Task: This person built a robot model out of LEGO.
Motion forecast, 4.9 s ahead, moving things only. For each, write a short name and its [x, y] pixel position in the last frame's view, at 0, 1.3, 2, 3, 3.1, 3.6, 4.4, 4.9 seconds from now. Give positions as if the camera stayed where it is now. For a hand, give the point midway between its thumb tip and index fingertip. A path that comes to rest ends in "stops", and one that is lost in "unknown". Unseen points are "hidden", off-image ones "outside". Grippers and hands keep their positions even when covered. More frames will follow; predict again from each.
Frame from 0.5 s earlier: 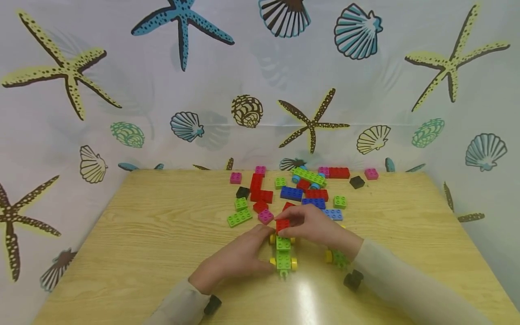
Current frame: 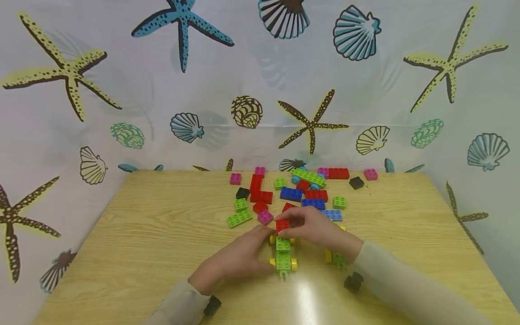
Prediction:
green LEGO car with yellow wheels and red top: [283, 255] [234, 257] [204, 242] [218, 232] [221, 232] [229, 236] stops
small red square brick: [283, 227] [233, 233] [200, 218] [217, 209] [219, 208] [228, 211] stops
green LEGO car base with yellow wheels: [337, 256] [337, 256] [336, 242] [329, 245] [327, 245] [315, 248] [303, 249] [299, 250]
long lime green brick: [239, 218] [239, 218] [239, 218] [244, 217] [246, 217] [255, 220] stops
left hand: [262, 239] [219, 245] [192, 233] [205, 222] [208, 222] [215, 225] [211, 226] [230, 221]
right hand: [262, 220] [310, 225] [312, 231] [305, 234] [303, 235] [293, 237] [283, 239] [277, 239]

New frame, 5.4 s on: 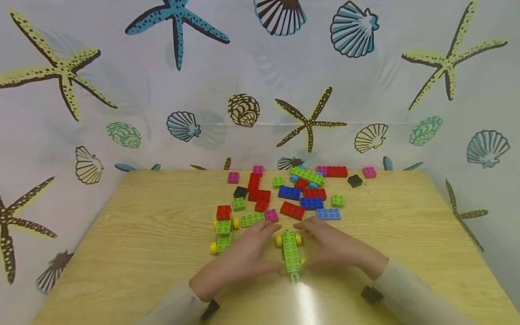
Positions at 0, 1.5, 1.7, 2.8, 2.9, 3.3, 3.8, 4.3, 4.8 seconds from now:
small pink square brick: [271, 215] [271, 215] [271, 215] [270, 215] [270, 216] [270, 215] [273, 213] [280, 211] [289, 219]
right hand: [279, 237] [275, 238] [276, 226] [256, 206] [256, 208] [257, 209] [258, 208] [265, 205] [274, 214]

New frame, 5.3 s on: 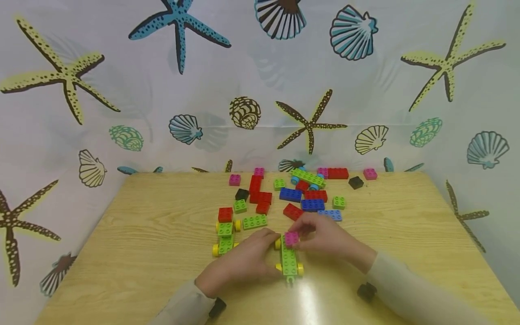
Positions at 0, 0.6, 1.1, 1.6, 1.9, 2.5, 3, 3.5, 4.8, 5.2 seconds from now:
small pink square brick: [292, 238] [288, 243] [288, 242] [288, 243] [288, 243] [287, 243] [287, 243] [288, 244] [283, 250] [283, 250]
right hand: [274, 231] [272, 235] [269, 233] [268, 234] [269, 235] [268, 236] [269, 233] [272, 233] [252, 212] [248, 213]

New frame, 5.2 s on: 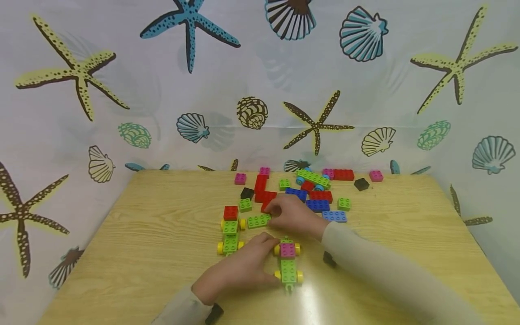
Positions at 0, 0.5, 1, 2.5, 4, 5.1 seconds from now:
long lime green brick: [259, 220] [261, 221] [263, 218] [292, 238] stops
left hand: [267, 252] [267, 251] [267, 251] [268, 240] [272, 235] [266, 244]
right hand: [253, 212] [255, 215] [257, 212] [282, 224] [276, 226] [273, 233]

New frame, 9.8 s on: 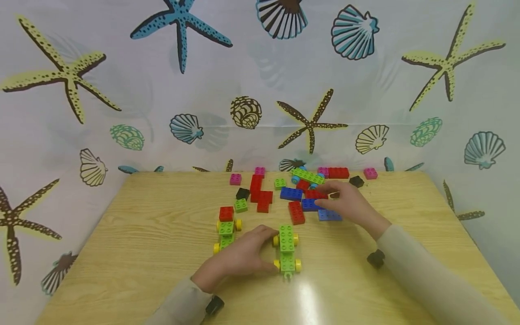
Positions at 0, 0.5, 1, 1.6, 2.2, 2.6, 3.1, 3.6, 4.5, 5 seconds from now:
small red square brick: [303, 185] [303, 185] [302, 184] [297, 187] [296, 190] [297, 190] [297, 184] [301, 187] [297, 205] [292, 216]
right hand: [297, 192] [286, 180] [283, 180] [280, 184] [280, 186] [279, 188] [278, 184] [279, 186] [276, 200] [272, 211]

